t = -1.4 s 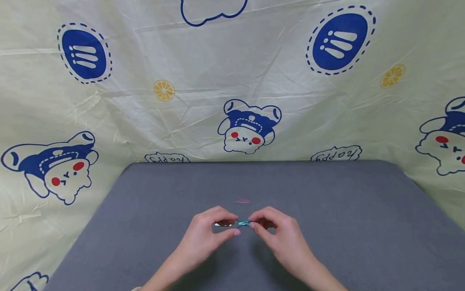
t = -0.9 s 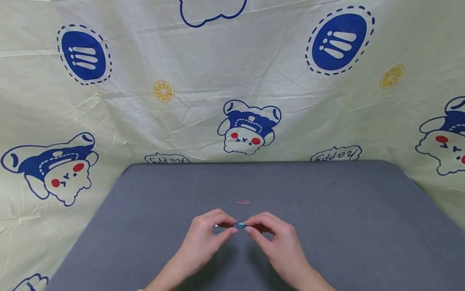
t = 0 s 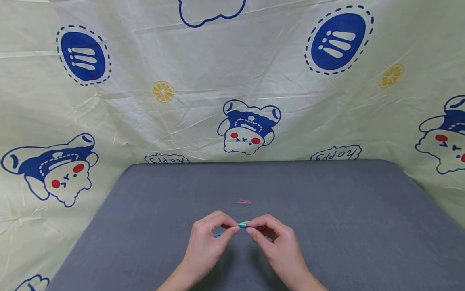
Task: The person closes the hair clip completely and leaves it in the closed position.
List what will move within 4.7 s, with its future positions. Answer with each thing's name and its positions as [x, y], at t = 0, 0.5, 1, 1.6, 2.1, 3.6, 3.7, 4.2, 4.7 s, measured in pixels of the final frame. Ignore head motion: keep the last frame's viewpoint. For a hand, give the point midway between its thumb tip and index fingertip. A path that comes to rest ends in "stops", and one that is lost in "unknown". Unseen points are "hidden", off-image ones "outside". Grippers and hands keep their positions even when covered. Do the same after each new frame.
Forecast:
blue snap hair clip: [243, 227] [247, 240] [248, 232] stops
left hand: [249, 227] [251, 239] [252, 232] [252, 231] [250, 231] stops
right hand: [255, 225] [260, 238] [260, 228] [261, 230] [258, 232] stops

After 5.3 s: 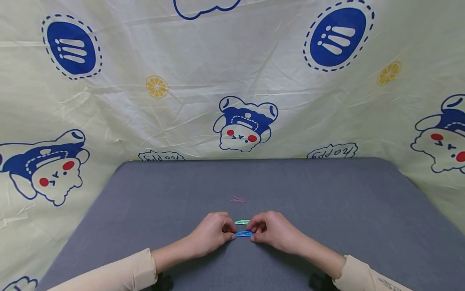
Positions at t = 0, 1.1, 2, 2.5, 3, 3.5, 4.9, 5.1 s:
pink snap hair clip: [239, 200] [239, 200] [238, 200] [240, 200] [241, 198] [244, 197] [254, 207] [256, 211]
left hand: [244, 234] [235, 202] [236, 199] [237, 199] [237, 197] [239, 195] [248, 209] [251, 213]
right hand: [257, 233] [256, 203] [250, 199] [251, 198] [252, 196] [255, 196] [268, 207] [270, 212]

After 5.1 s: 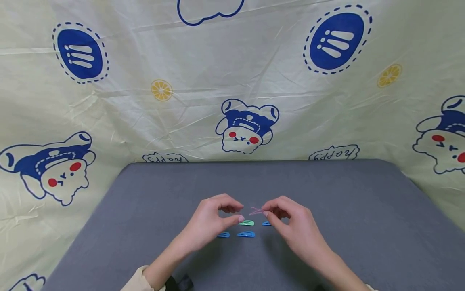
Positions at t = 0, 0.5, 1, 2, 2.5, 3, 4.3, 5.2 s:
pink snap hair clip: [257, 211] [256, 217] [254, 220] [252, 224] [251, 238] [254, 228] [273, 222] [274, 228]
left hand: [252, 213] [257, 219] [259, 223] [256, 225] [254, 236] [257, 228] [273, 224] [275, 230]
right hand: [271, 212] [269, 218] [266, 222] [264, 224] [263, 237] [267, 227] [284, 220] [285, 229]

